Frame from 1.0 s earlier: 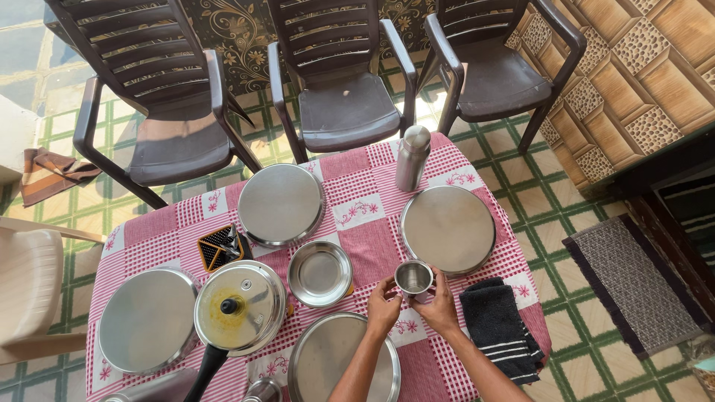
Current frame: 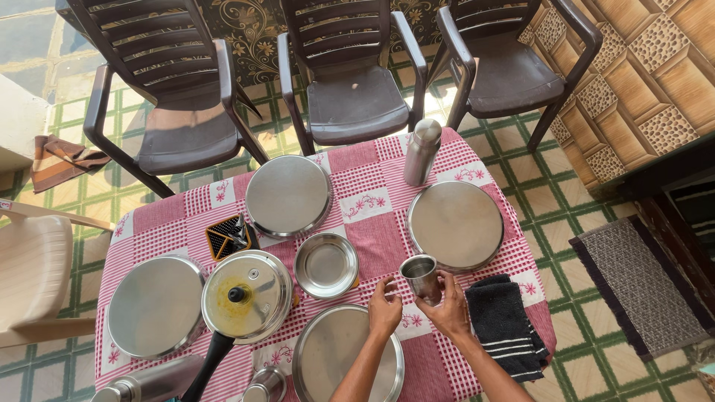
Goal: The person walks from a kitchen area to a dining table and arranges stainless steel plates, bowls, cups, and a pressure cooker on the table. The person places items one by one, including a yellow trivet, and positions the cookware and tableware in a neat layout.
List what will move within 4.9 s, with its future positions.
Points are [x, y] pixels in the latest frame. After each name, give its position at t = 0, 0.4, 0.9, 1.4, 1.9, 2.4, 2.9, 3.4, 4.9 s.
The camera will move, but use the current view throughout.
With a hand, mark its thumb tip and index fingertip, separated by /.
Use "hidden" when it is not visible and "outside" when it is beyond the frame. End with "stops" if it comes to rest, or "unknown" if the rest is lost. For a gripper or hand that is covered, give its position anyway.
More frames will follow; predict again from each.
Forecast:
steel cup: [422, 279] [427, 279] [431, 290] stops
steel cup: hidden hidden hidden hidden hidden outside outside outside [351, 224]
stack of steel cups: [266, 387] [266, 387] [266, 387] [266, 387] [266, 387] [265, 399] [271, 400] [273, 395] [345, 338]
left hand: [397, 296]/[391, 278] [414, 305]/[409, 291] [406, 317]/[403, 309] [372, 339]/[373, 327] outside/[234, 397] outside outside/[250, 393] outside/[251, 386] [308, 337]/[320, 330]
right hand: [416, 299]/[435, 273] [421, 296]/[444, 270] [421, 303]/[439, 275] [393, 314]/[403, 291] [326, 386]/[319, 359] outside/[257, 386] outside/[250, 391] outside/[254, 389] [357, 222]/[375, 204]

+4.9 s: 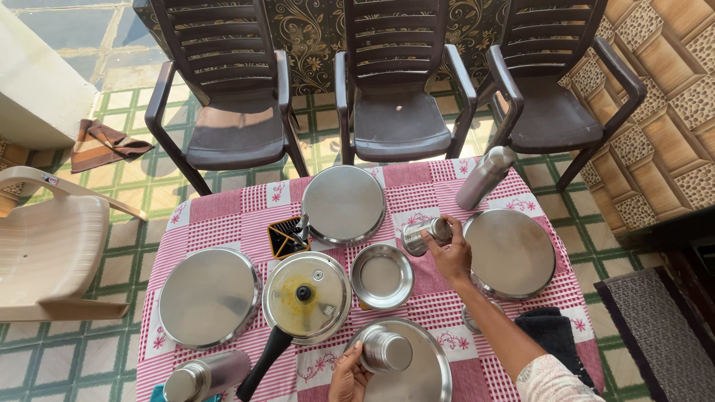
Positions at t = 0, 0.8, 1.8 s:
steel cup: [426, 234] [405, 205] [404, 215]
stack of steel cups: [385, 349] [400, 344] [397, 332]
left hand: [356, 343]/[367, 338] [370, 335]/[384, 333] [364, 328]/[377, 325]
right hand: [424, 234]/[442, 219] [400, 214]/[406, 188] [408, 360]/[396, 312]

